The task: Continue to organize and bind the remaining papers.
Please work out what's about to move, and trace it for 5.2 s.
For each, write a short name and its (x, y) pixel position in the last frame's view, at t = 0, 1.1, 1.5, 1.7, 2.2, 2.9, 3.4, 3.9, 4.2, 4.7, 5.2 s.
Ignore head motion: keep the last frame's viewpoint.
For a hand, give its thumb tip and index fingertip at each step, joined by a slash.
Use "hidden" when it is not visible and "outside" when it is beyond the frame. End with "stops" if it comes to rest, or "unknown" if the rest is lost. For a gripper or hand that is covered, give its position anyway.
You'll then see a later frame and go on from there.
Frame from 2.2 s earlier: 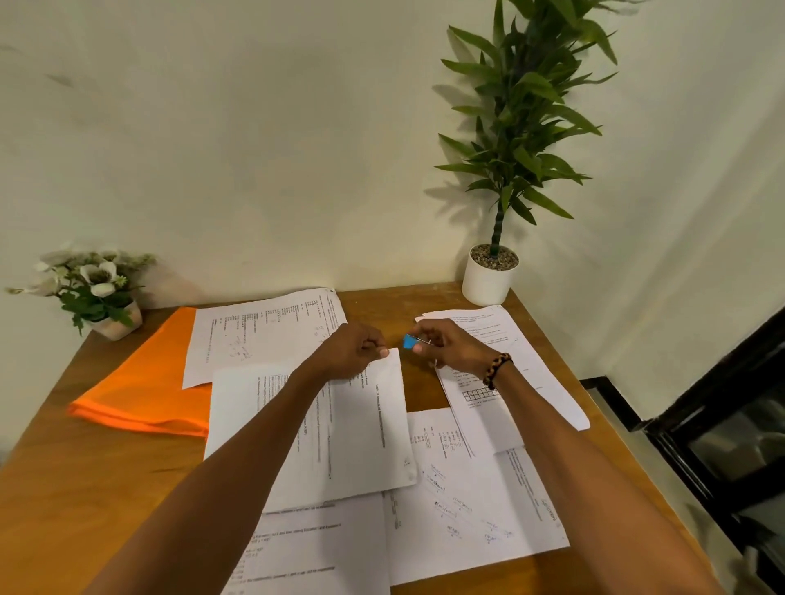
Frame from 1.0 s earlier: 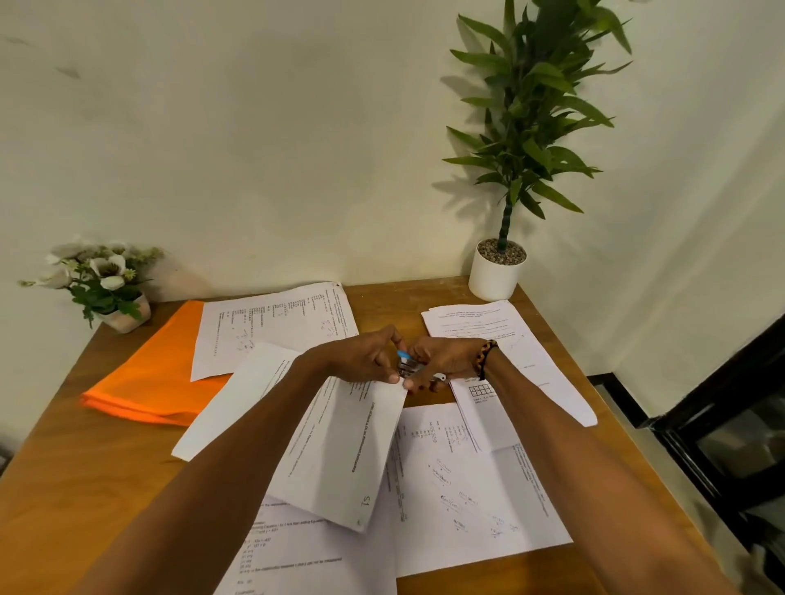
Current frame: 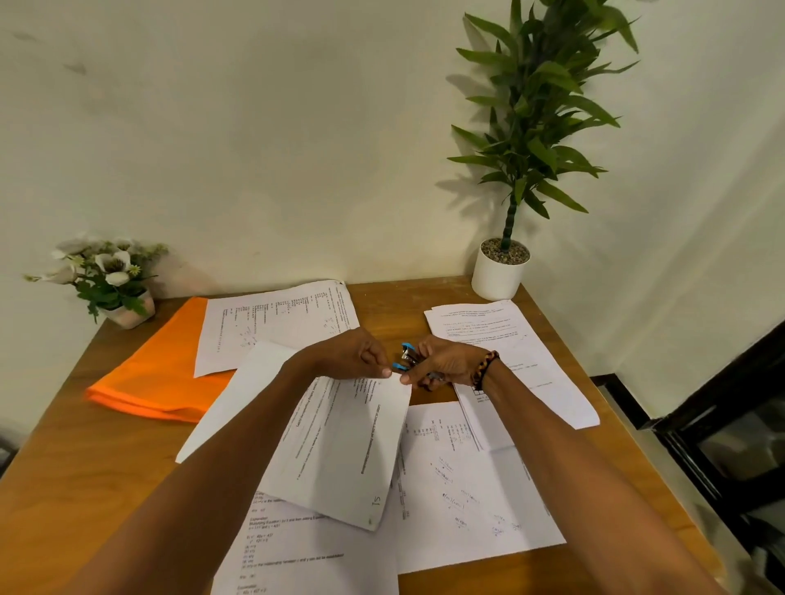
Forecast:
blue and silver stapler: (410, 361) (406, 384) (403, 393) (401, 395) (398, 400) (392, 394) (405, 367) (417, 341) (464, 329) (499, 321) (531, 321)
printed form papers with table: (323, 432) (314, 429) (313, 431) (313, 429) (313, 428) (312, 426) (308, 426) (328, 416) (353, 393) (442, 354) (501, 369)
left hand: (390, 374)/(388, 374) (381, 386)/(378, 388) (381, 390)/(380, 394) (381, 390)/(381, 394) (383, 392)/(383, 394) (406, 391)/(398, 387) (398, 394)/(400, 385) (368, 333)/(369, 321) (346, 294)/(345, 287) (400, 328)/(398, 323) (457, 361)/(453, 342)
right hand: (404, 384)/(407, 382) (387, 370)/(394, 390) (384, 384)/(395, 398) (386, 388)/(392, 398) (401, 398)/(402, 405) (400, 381)/(411, 401) unknown

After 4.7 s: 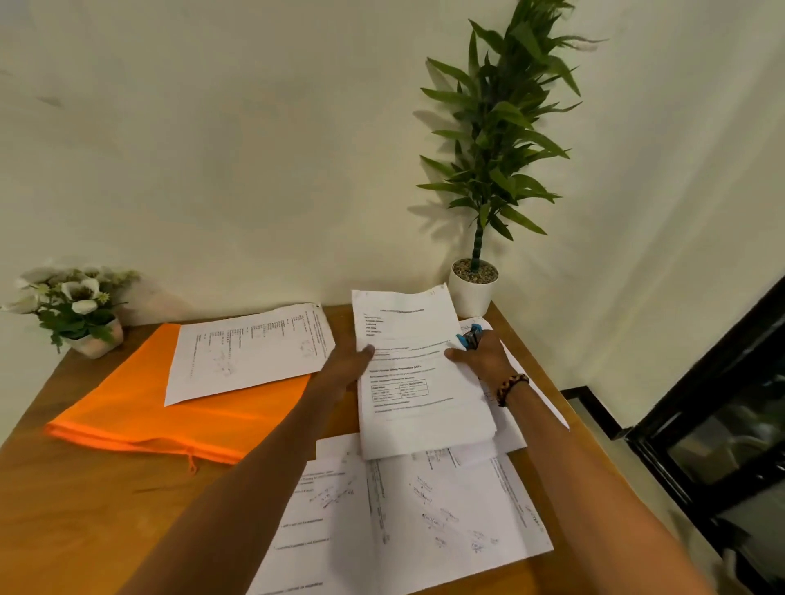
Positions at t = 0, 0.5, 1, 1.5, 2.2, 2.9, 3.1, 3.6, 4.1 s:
blue and silver stapler: (470, 337) (500, 336) (487, 332) (461, 349) (474, 366) stops
printed form papers with table: (417, 372) (474, 385) (468, 387) (473, 395) (488, 386) stops
printed sheet with diagonal handwriting: (435, 513) (435, 513) (435, 513) (435, 513) (435, 513) (435, 513) (390, 518) (404, 519) (376, 525)
left hand: (376, 347)/(374, 343) (433, 378)/(429, 360) (426, 371)/(420, 365) (428, 371)/(414, 373) (387, 366)/(374, 374) (326, 402)/(313, 404) (331, 416)/(325, 414) (401, 469)/(393, 406) (375, 488)/(393, 408)
right hand: (446, 353)/(459, 349) (504, 347)/(512, 336) (491, 345)/(495, 327) (467, 355)/(474, 349) (415, 361)/(423, 354) (341, 444)/(349, 407) (324, 451)/(345, 404) (410, 446)/(415, 415) (371, 435)/(402, 416)

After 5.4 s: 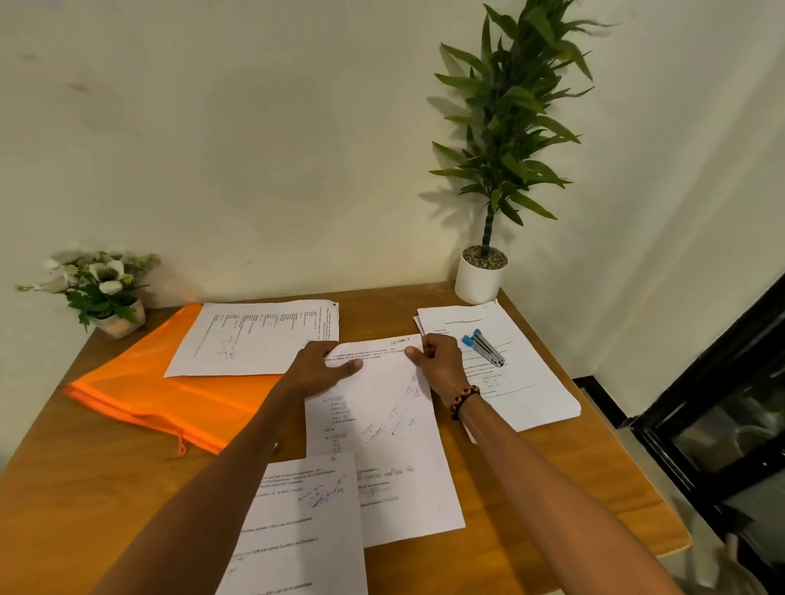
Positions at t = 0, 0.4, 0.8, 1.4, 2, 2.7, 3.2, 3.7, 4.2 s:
printed sheet with diagonal handwriting: (380, 436) (390, 451) (386, 465) stops
printed question sheet with lists: (258, 336) (254, 335) (251, 338) (247, 339) (264, 353) (256, 467) (233, 533) (228, 588) (259, 551)
printed question sheet with blue notes: (300, 534) (300, 534) (300, 534) (300, 534) (300, 534) (300, 534) (321, 580) (344, 573) (370, 544)
left hand: (364, 362)/(354, 360) (323, 364)/(315, 342) (328, 374)/(306, 339) (320, 361)/(296, 348) (334, 347)/(332, 351) (301, 348)/(294, 362) (296, 401)/(286, 415) (302, 445)/(304, 428) (318, 422)/(322, 411)
right hand: (406, 349)/(427, 358) (408, 364)/(411, 338) (351, 372)/(355, 364) (323, 357)/(334, 361) (327, 327)/(328, 325) (315, 346)/(310, 368) (339, 483)/(344, 437) (338, 443)/(343, 411) (347, 422)/(352, 394)

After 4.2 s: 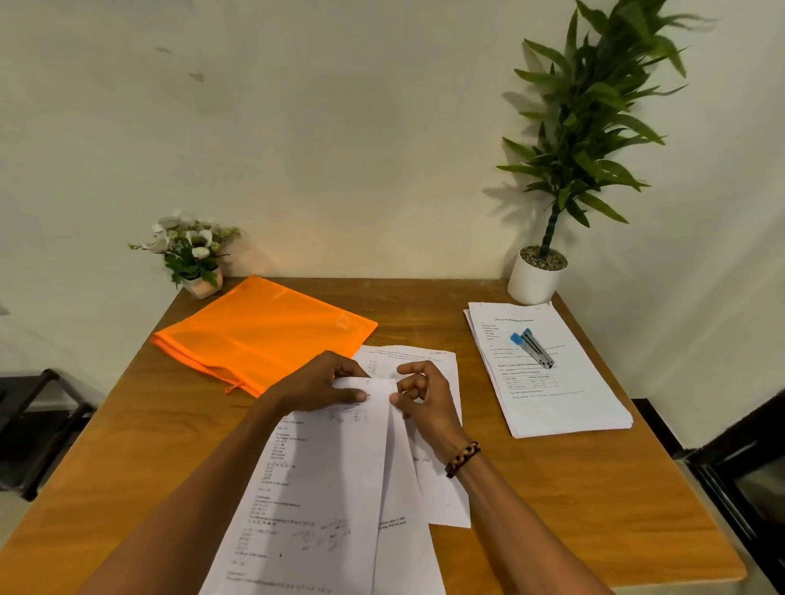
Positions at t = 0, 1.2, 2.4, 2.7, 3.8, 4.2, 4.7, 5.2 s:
printed sheet with diagonal handwriting: (426, 451) (432, 417) hidden hidden hidden hidden hidden hidden
printed question sheet with lists: (307, 497) (353, 470) (429, 365) (437, 290) (417, 305) (394, 286) (407, 307) (419, 326)
printed question sheet with blue notes: (402, 515) (439, 511) hidden hidden hidden hidden hidden hidden
left hand: (367, 394)/(371, 384) (393, 379)/(388, 380) (418, 316)/(411, 299) (412, 270)/(409, 259) (380, 263)/(332, 202) (348, 263)/(340, 280) (368, 302)/(363, 301) (346, 301)/(358, 300)
right hand: (393, 397)/(400, 372) (446, 363)/(459, 371) (480, 315)/(489, 294) (466, 278)/(477, 252) (466, 286)/(454, 286) (454, 282)/(458, 278) (446, 313)/(452, 303) (463, 334)/(472, 320)

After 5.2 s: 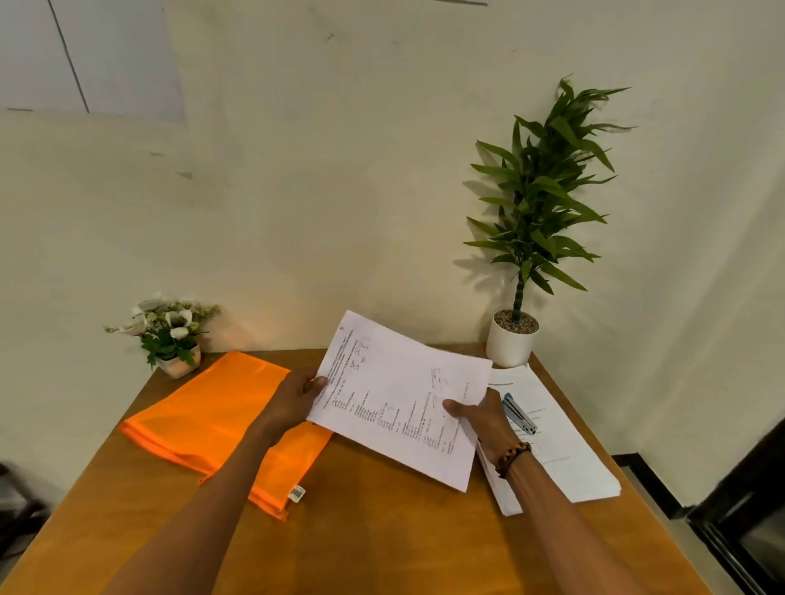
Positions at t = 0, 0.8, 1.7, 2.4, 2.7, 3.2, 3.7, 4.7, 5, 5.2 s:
blue and silver stapler: (519, 415) (519, 415) (519, 415) (519, 415) (519, 415) (519, 415) (507, 414) (484, 413) (486, 417) (490, 421)
printed question sheet with lists: (400, 399) (407, 482) (397, 496) (402, 496) (399, 498) (406, 494) (408, 488) (416, 500) (415, 506) (415, 509)
left hand: (327, 377)/(338, 375) (365, 397)/(368, 394) (394, 395)/(396, 393) (395, 392)/(393, 389) (399, 389)/(395, 385) (418, 386)/(415, 390) (432, 393)/(432, 394) (457, 412)/(457, 413) (460, 416)/(461, 419) (458, 420)/(459, 424)
right hand: (444, 405)/(452, 390) (429, 387)/(442, 371) (402, 385)/(398, 382) (405, 388)/(401, 384) (402, 385)/(405, 385) (421, 386)/(424, 387) (488, 386)/(492, 385) (470, 403)/(469, 411) (471, 403)/(468, 421) (470, 410)/(467, 421)

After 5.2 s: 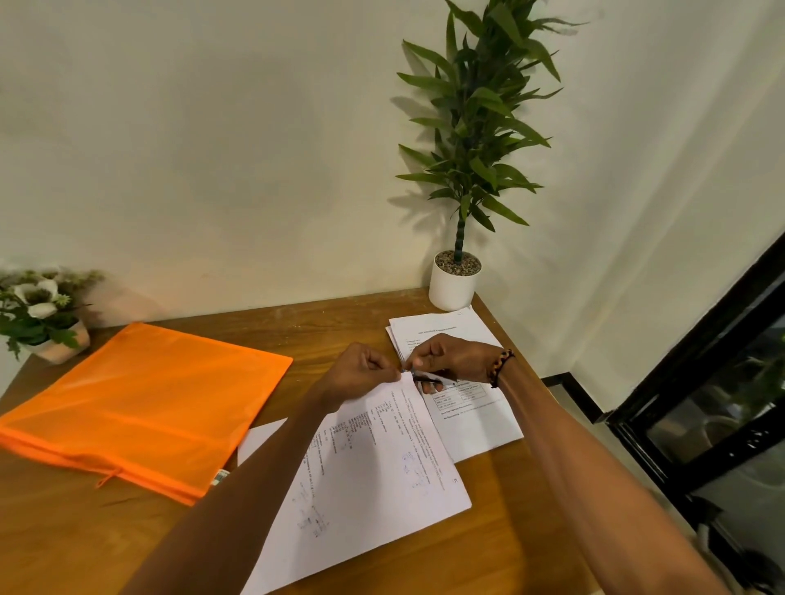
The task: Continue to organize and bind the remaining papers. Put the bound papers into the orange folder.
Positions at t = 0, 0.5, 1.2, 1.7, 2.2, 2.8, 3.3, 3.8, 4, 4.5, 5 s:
blue and silver stapler: (429, 377) (426, 378) (425, 374) (428, 350) (469, 326) (477, 323) (448, 335) (452, 347) stops
printed question sheet with lists: (356, 476) (355, 479) (353, 474) (366, 456) (405, 424) (448, 398) (461, 391) (468, 389) stops
orange zip folder: (143, 407) (143, 407) (143, 407) (143, 407) (143, 407) (143, 407) (143, 407) (143, 407) (143, 407) (151, 408) (196, 407)
left hand: (399, 376)/(400, 380) (399, 379)/(401, 381) (410, 363)/(404, 369) (392, 368)/(391, 362) (371, 343)/(362, 332) (389, 355)/(370, 334) (411, 373)/(390, 334) (393, 366)/(379, 337) (356, 366)/(358, 347) (225, 420)/(225, 389) (248, 421)/(260, 390)
right hand: (410, 364)/(409, 374) (410, 373)/(406, 377) (401, 371)/(402, 371) (418, 324)/(414, 344) (446, 358)/(445, 339) (468, 338)/(484, 320) (449, 344)/(458, 329) (423, 337)/(431, 328) (385, 344)/(389, 337) (236, 446)/(242, 418) (284, 442)/(291, 393)

